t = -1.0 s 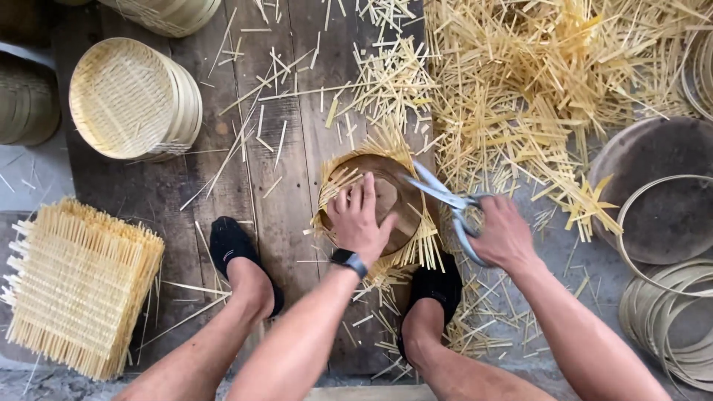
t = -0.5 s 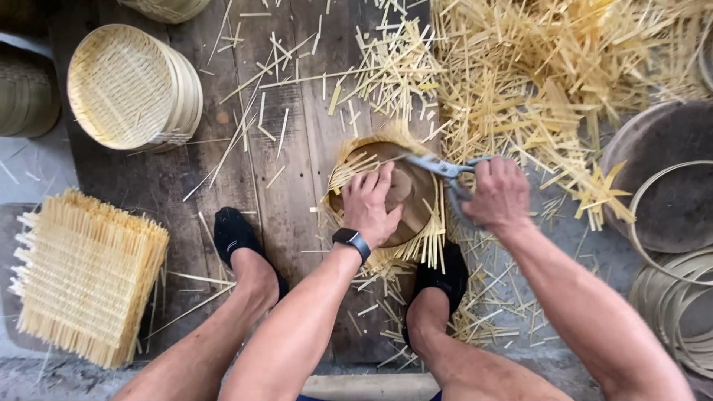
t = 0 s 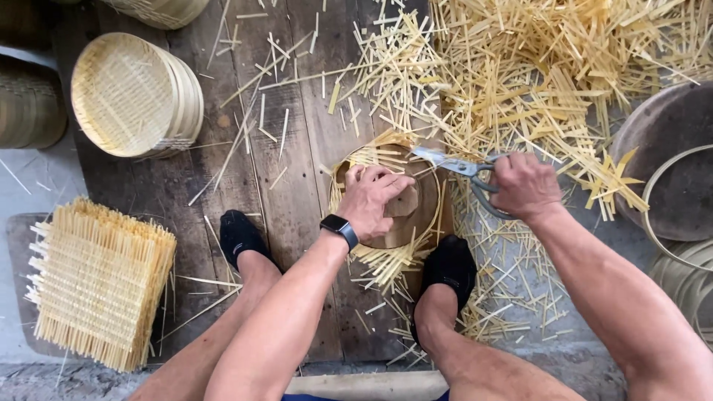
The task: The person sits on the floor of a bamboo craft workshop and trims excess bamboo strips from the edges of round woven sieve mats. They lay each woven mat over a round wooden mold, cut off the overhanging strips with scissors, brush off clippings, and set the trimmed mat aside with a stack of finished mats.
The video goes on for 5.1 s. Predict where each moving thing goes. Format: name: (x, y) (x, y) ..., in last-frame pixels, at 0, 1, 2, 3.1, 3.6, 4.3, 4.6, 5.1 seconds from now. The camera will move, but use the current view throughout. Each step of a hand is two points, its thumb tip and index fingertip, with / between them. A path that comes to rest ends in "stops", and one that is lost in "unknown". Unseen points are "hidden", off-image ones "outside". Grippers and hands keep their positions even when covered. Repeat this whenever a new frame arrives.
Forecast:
metal scissors: (470, 170) (458, 166) (464, 168) (471, 173) (466, 169) (562, 193) (561, 273) (561, 133)
left hand: (385, 216)/(411, 176) (404, 225)/(371, 155) (380, 218)/(393, 167) (410, 226)/(407, 203) (412, 221)/(396, 172) (398, 225)/(410, 184) (400, 220)/(407, 176) (376, 172)/(365, 142)
right hand: (491, 173)/(504, 174) (468, 175)/(495, 167) (486, 167)/(496, 175) (492, 170)/(506, 175) (478, 179)/(498, 174) (549, 210)/(585, 221) (561, 284)/(571, 281) (553, 154)/(581, 168)

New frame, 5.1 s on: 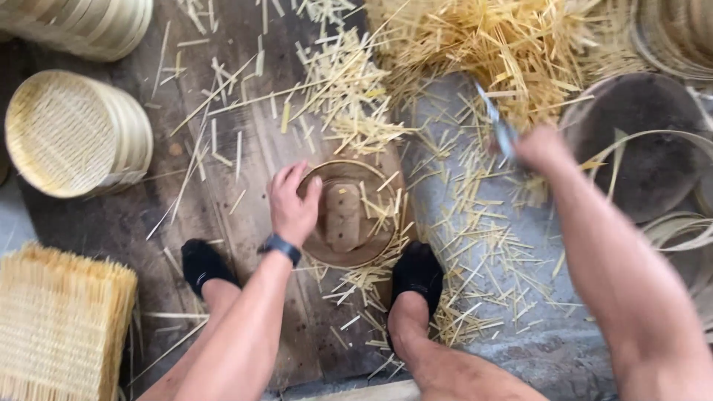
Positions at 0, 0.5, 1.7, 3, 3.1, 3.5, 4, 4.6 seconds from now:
metal scissors: (500, 129) (459, 173) stops
round wooden mold: (345, 214) (353, 220) (346, 204) (415, 237) (411, 237) (339, 217) (335, 203) (331, 209)
round woven bamboo sieve: (345, 214) (351, 220) (340, 212) (272, 171) (228, 54) outside hidden hidden
square woven bamboo mat: (58, 331) (58, 331) (58, 331) (58, 331) (58, 331) (58, 331) (58, 331) (30, 346)
left hand: (328, 190)/(312, 163) (356, 165)/(347, 164) (323, 244)/(328, 238) (246, 204)/(248, 204) (240, 170)/(239, 169) (311, 230)/(304, 219) (109, 321)/(56, 312) (108, 340)/(80, 321)
right hand: (496, 149)/(525, 159) (396, 204)/(402, 202) (392, 225)/(394, 224) (433, 237)/(424, 205) (428, 236)/(422, 204) (393, 218)/(360, 212) (377, 230)/(374, 229) (376, 234)/(374, 239)

